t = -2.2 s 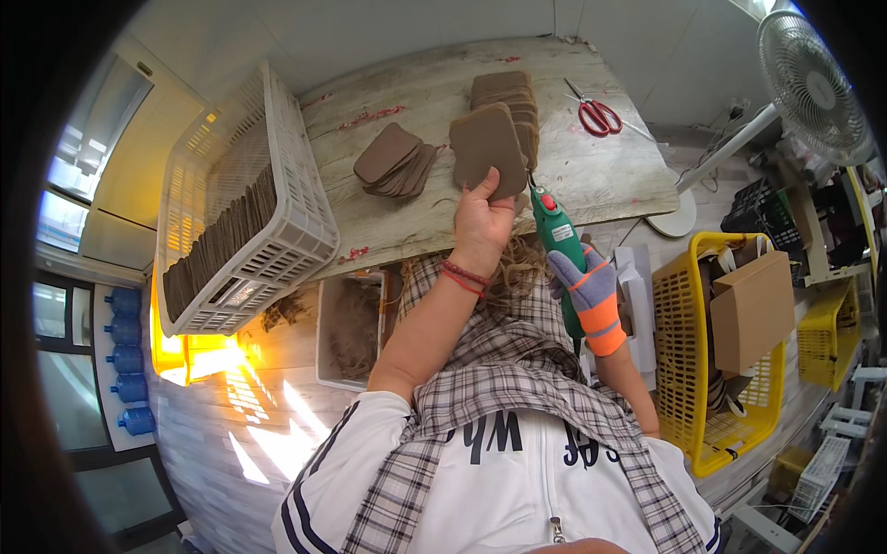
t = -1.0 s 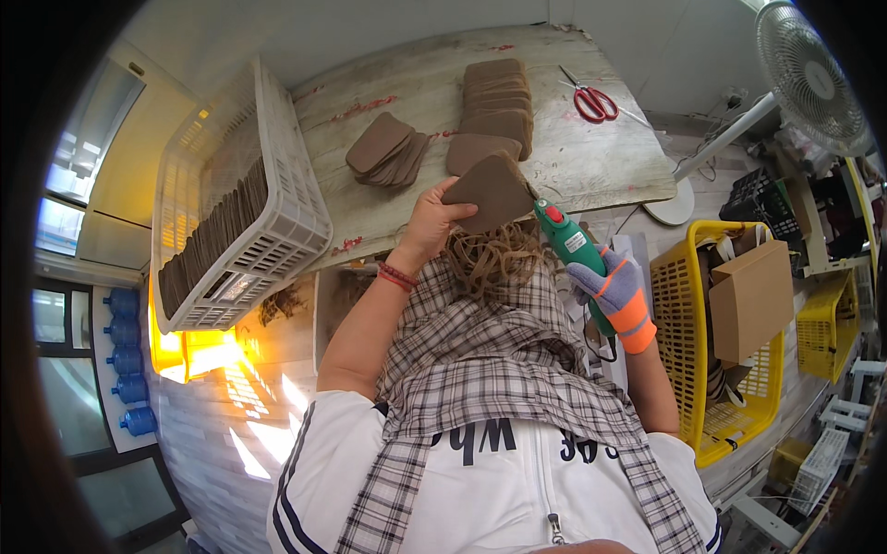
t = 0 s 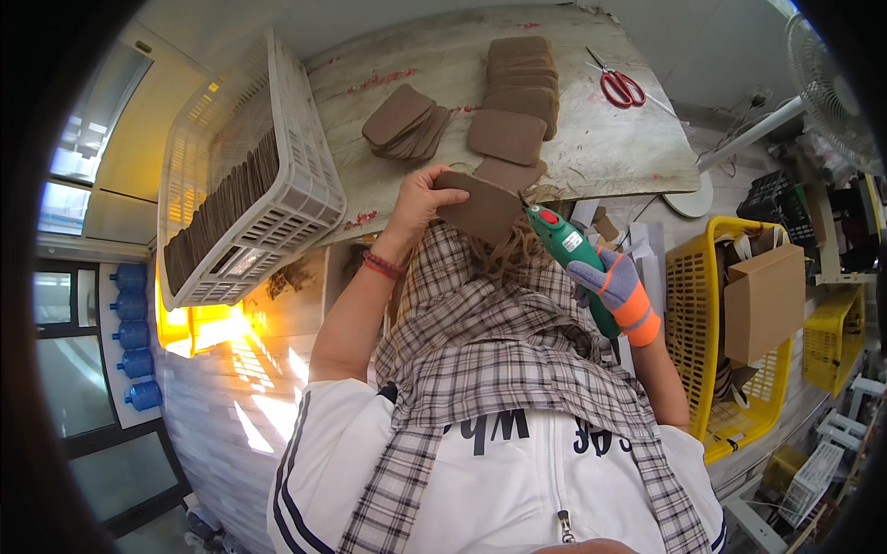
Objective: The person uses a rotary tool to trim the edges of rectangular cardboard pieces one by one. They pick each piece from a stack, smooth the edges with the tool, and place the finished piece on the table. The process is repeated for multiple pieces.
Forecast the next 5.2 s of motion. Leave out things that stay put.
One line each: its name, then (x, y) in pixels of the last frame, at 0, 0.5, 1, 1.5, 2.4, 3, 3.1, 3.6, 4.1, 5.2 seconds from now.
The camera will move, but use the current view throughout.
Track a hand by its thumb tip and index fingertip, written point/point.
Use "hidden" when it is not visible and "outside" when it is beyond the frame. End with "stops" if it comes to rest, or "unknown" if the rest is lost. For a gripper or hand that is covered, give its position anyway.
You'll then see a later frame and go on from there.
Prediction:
green electric cutter: (571, 251) (560, 257) (553, 253) (573, 242) (588, 257) (591, 260) (591, 258) (597, 260) (610, 261) (574, 256)
brown cardboard piece: (480, 206) (483, 222) (489, 242) (407, 125) (398, 111) stops
bunch of brown trimmings: (510, 252) (510, 252) (510, 252) (510, 252) (510, 252) (510, 252) (510, 252) (510, 252) (525, 236) (457, 277)
left hand: (466, 194)/(464, 184) (476, 206)/(478, 196) (489, 226)/(495, 215) (392, 132)/(386, 122) (469, 168)/(466, 162) (449, 162)/(448, 165) (451, 174)/(451, 172) (492, 192)/(494, 189) (546, 279)/(556, 238) (467, 284)/(464, 259)
right hand: (570, 268)/(574, 266) (560, 274)/(564, 268) (552, 273)/(555, 262) (573, 259)/(575, 258) (587, 271)/(589, 270) (588, 275)/(592, 277) (588, 274)/(592, 276) (595, 274)/(597, 275) (607, 275)/(608, 275) (570, 270)/(575, 265)

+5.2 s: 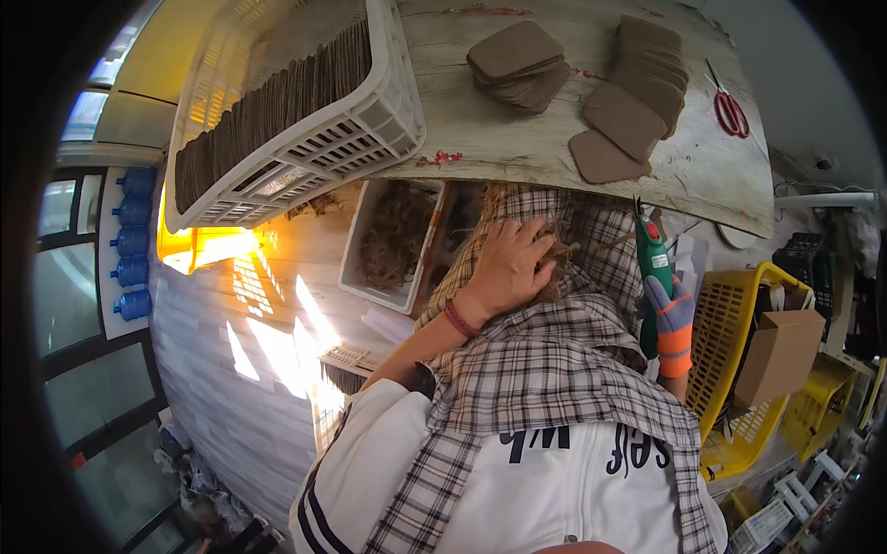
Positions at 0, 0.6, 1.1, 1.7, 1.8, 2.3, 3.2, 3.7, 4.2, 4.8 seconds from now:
green electric cutter: (654, 266) (648, 258) (643, 252) (643, 254) (641, 252) (635, 264) (643, 271) (642, 270) (673, 236) (689, 222)
brown cardboard piece: (624, 119) (624, 119) (624, 119) (624, 119) (624, 119) (624, 119) (624, 122) (622, 128) (613, 101) (642, 134)
bunch of brown trimmings: (543, 258) (487, 206) (443, 237) (395, 229) stops
left hand: (543, 264)/(548, 237) (488, 198)/(486, 185) (429, 233)/(439, 220) (397, 243)/(403, 246) (429, 247)/(429, 245) (481, 213)/(485, 206) (596, 124)/(632, 90) (601, 126)/(604, 105) (611, 117)/(603, 102) (646, 155)/(646, 136)
right hand: (649, 280)/(651, 274) (643, 278)/(645, 270) (641, 273)/(643, 267) (640, 272)/(644, 265) (637, 273)/(641, 265) (627, 283)/(636, 272) (635, 291)/(644, 279) (635, 289)/(645, 279) (664, 250)/(666, 245) (680, 235)/(679, 233)

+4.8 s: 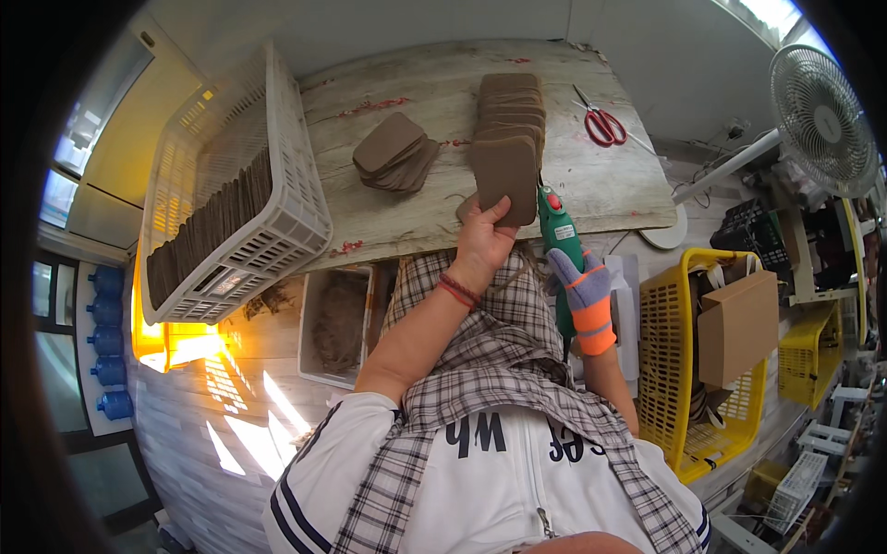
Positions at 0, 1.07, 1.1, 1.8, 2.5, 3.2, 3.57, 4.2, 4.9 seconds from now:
green electric cutter: (561, 240) (563, 277) (562, 277) (551, 285) (536, 295) (559, 279) (570, 286) (567, 277) (562, 243)
brown cardboard piece: (504, 180) (490, 228) (490, 229) (468, 246) (468, 273) (392, 142) stops
brown cardboard piece: (467, 209) (467, 209) (467, 209) (467, 209) (467, 209) (467, 209) (496, 207) (481, 187) (499, 176)
left hand: (507, 197)/(508, 180) (476, 235)/(482, 211) (476, 238)/(483, 214) (456, 241)/(456, 229) (470, 261)/(472, 250) (377, 141)/(368, 133) (479, 219)/(462, 189) (474, 204)/(466, 201) (500, 198)/(496, 181)
right hand: (553, 254)/(557, 253) (558, 294)/(564, 284) (556, 294)/(562, 284) (549, 302)/(553, 298) (535, 312)/(538, 305) (557, 293)/(559, 294) (569, 299)/(570, 302) (563, 291)/(566, 290) (553, 258)/(558, 256)

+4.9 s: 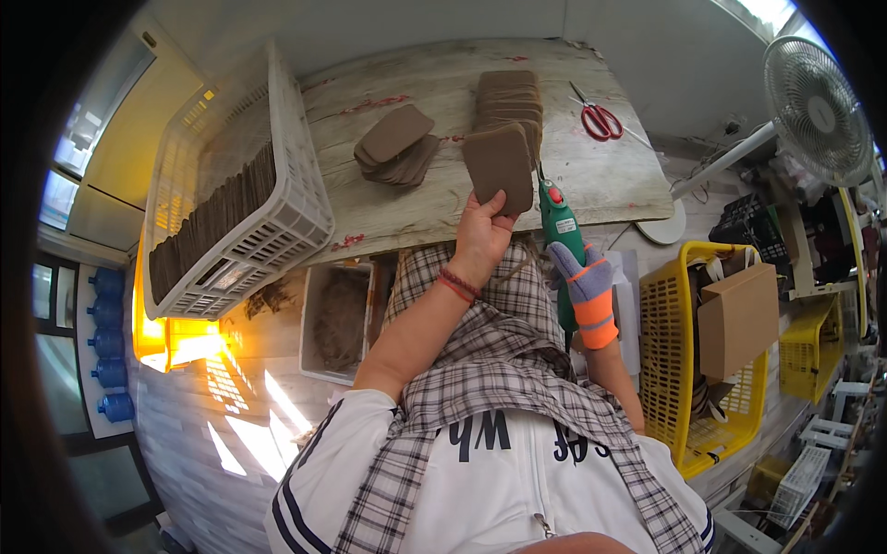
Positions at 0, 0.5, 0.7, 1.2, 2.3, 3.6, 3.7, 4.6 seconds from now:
green electric cutter: (561, 233) (572, 225) (576, 230) (567, 265) (550, 282) (562, 264) (567, 267) (579, 280)
brown cardboard piece: (499, 169) (517, 186) (515, 190) (491, 217) (464, 236) (393, 125) (399, 129) (399, 129)
left hand: (500, 190)/(496, 174) (515, 206)/(512, 186) (506, 209)/(505, 187) (472, 224)/(482, 204) (458, 221)/(459, 212) (375, 129)/(364, 119) (376, 129)/(360, 114) (528, 82)/(506, 66)
right hand: (553, 247)/(558, 247) (565, 239)/(567, 240) (571, 245)/(572, 247) (562, 283)/(568, 272) (550, 300)/(554, 295) (563, 279)/(563, 280) (567, 282)/(568, 283) (574, 292)/(577, 293)

